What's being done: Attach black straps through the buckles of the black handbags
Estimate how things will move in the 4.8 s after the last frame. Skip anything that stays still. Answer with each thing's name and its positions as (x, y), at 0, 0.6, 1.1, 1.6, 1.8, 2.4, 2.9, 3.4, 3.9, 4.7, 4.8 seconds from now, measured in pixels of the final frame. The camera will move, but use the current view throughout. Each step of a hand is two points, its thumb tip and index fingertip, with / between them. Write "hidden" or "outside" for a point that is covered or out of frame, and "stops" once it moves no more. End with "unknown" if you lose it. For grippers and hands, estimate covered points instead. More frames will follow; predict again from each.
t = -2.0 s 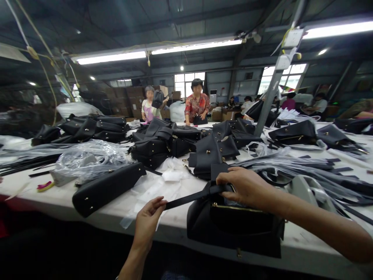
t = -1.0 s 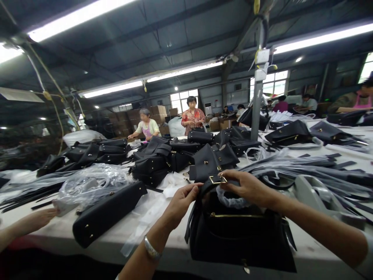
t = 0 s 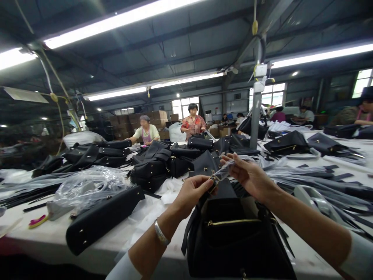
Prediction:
black handbag with buckled strap: (236, 240) (238, 246) (240, 247) (242, 250) (243, 251) (241, 245) (240, 247) (251, 251) (248, 250) (254, 250) (253, 250)
left hand: (216, 180)/(217, 183) (217, 195)/(212, 193) (226, 197)/(220, 196) (234, 200)/(226, 200) (233, 198)/(226, 195) (226, 190)/(228, 188) (221, 188)/(222, 194) (218, 190)/(215, 190) (214, 194)/(215, 195) (216, 191)/(220, 185) (216, 189)/(220, 187)
right hand: (230, 157)/(226, 158) (228, 168)/(229, 176) (232, 174)/(230, 183) (239, 179)/(233, 189) (236, 187)/(227, 190) (221, 199)/(213, 192) (220, 198)/(215, 198) (223, 197)/(212, 195) (222, 201)/(218, 184) (213, 212)/(206, 216) (212, 213)/(206, 218)

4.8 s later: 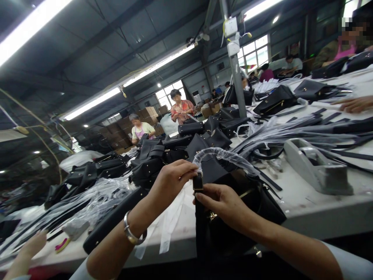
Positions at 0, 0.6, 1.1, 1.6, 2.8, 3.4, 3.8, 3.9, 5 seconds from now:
black handbag with buckled strap: (236, 218) (239, 216) (238, 218) (233, 216) (228, 228) (223, 221) (225, 221) (225, 221) (231, 220)
left hand: (196, 173)/(200, 169) (190, 186)/(196, 182) (192, 200)/(200, 199) (201, 170)/(204, 167) (171, 199)/(182, 191) (177, 201)/(181, 194) (181, 208)/(185, 203) (182, 211)/(185, 210) (177, 195)/(187, 186)
right hand: (196, 196)/(194, 201) (198, 193)/(195, 199) (200, 195)/(196, 183) (233, 160)/(227, 145) (194, 180)/(182, 177) (197, 168)/(188, 169) (196, 170)/(187, 171) (195, 169)/(188, 170) (212, 148)/(203, 146)

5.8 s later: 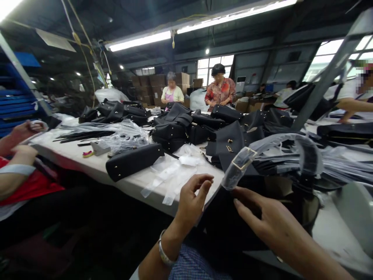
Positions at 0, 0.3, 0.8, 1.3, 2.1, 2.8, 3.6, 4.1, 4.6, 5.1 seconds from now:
black handbag with buckled strap: (259, 218) (255, 214) (250, 212) (252, 212) (253, 220) (256, 227) (255, 214) (275, 191) (274, 192) (285, 190)
left hand: (214, 183)/(217, 179) (217, 205)/(216, 200) (220, 200)/(220, 199) (218, 199)/(220, 200) (219, 207)/(222, 205) (224, 210)/(221, 210) (223, 203)/(217, 187) (262, 198)/(247, 179) (252, 213)/(247, 207) (231, 199)/(234, 201)
right hand: (234, 199)/(226, 189) (228, 204)/(226, 199) (228, 205)/(230, 202) (228, 207)/(225, 201) (226, 209)/(228, 209) (229, 212)/(229, 213) (259, 235)/(254, 232) (299, 193)/(282, 188) (265, 219)/(255, 212) (256, 219)/(248, 220)

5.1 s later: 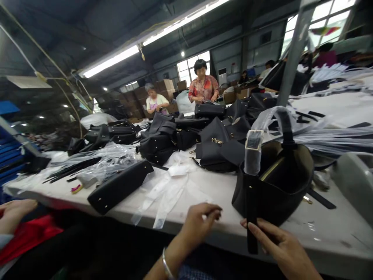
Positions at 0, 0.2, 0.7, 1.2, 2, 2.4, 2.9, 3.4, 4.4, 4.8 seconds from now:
black handbag with buckled strap: (273, 185) (276, 187) (276, 188) (274, 186) (272, 186) (270, 184) (269, 184) (270, 182) (265, 178) (260, 177)
small clear plastic sleeve: hidden (178, 193) (175, 196) (177, 194) (224, 244) (222, 248) (225, 259) (239, 231) (238, 209) (236, 207)
left hand: (219, 209)/(223, 209) (183, 178)/(186, 177) (179, 180)/(177, 179) (184, 176)/(182, 178) (229, 230)/(227, 232) (227, 249)/(219, 249) (232, 250)/(229, 249) (240, 214)/(241, 217) (238, 208)/(245, 215) (233, 206)/(237, 206)
right hand: (247, 228)/(243, 229) (250, 229)/(243, 226) (249, 229)/(242, 226) (247, 229)/(243, 228) (238, 228)/(240, 242) (241, 226)/(247, 252) (235, 226)/(241, 249) (252, 218)/(245, 214) (241, 200)/(243, 204) (238, 193)/(240, 198)

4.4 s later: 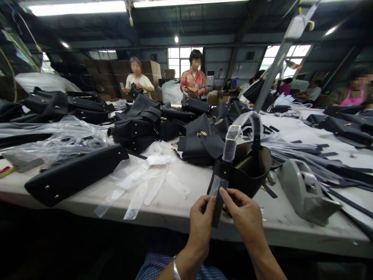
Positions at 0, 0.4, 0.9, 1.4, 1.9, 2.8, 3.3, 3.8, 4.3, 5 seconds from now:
black handbag with buckled strap: (242, 173) (239, 171) (241, 176) (242, 174) (247, 177) (245, 184) (243, 182) (243, 181) (245, 174) (245, 175)
small clear plastic sleeve: (217, 198) (216, 196) (220, 197) (221, 200) (221, 210) (222, 201) (221, 202) (221, 202) (221, 203) (224, 207)
piece of clear tape: hidden hidden hidden hidden hidden hidden (336, 203) (267, 221) (224, 198) hidden
left hand: (216, 198)/(220, 204) (213, 196)/(216, 195) (213, 213)/(224, 203) (214, 209)/(221, 199) (209, 230)/(217, 220) (227, 208)/(220, 201) (225, 208)/(218, 202) (224, 207)/(220, 202) (223, 208)/(221, 206) (226, 212)/(228, 222)
right hand: (221, 191)/(220, 194) (220, 184)/(218, 189) (224, 192)/(224, 204) (224, 192)/(222, 202) (226, 194)/(224, 205) (325, 184)/(318, 193) (347, 203)/(337, 206) (268, 225)/(263, 230) (224, 197)/(228, 214) (220, 200)/(215, 200)

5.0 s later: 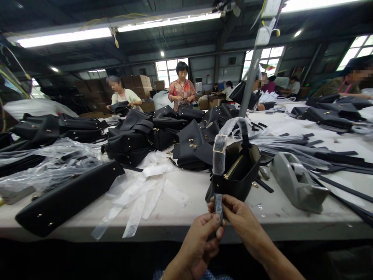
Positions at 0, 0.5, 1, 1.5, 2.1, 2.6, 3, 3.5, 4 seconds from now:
black handbag with buckled strap: (234, 174) (235, 176) (234, 181) (244, 198) (226, 194) (228, 190) (233, 189) (234, 192) (234, 189)
small clear plastic sleeve: (219, 208) (219, 211) (220, 210) (249, 234) hidden hidden hidden hidden hidden
small clear plastic sleeve: (176, 194) (176, 194) (176, 194) (176, 194) (176, 194) (176, 194) (176, 194) (179, 196) (182, 224)
left hand: (221, 214)/(225, 223) (219, 218)/(221, 226) (221, 215)/(224, 228) (215, 217)/(224, 222) (203, 214)/(199, 199) (209, 221)/(208, 223) (188, 202)/(194, 203) (186, 192)/(186, 192) (193, 208)/(188, 200)
right hand: (214, 202)/(211, 203) (221, 204)/(210, 204) (243, 185)/(235, 190) (255, 78)/(256, 96) (240, 112)/(239, 115) (214, 223)/(212, 225) (220, 202)/(222, 217) (216, 210)/(214, 222) (213, 216)/(208, 217)

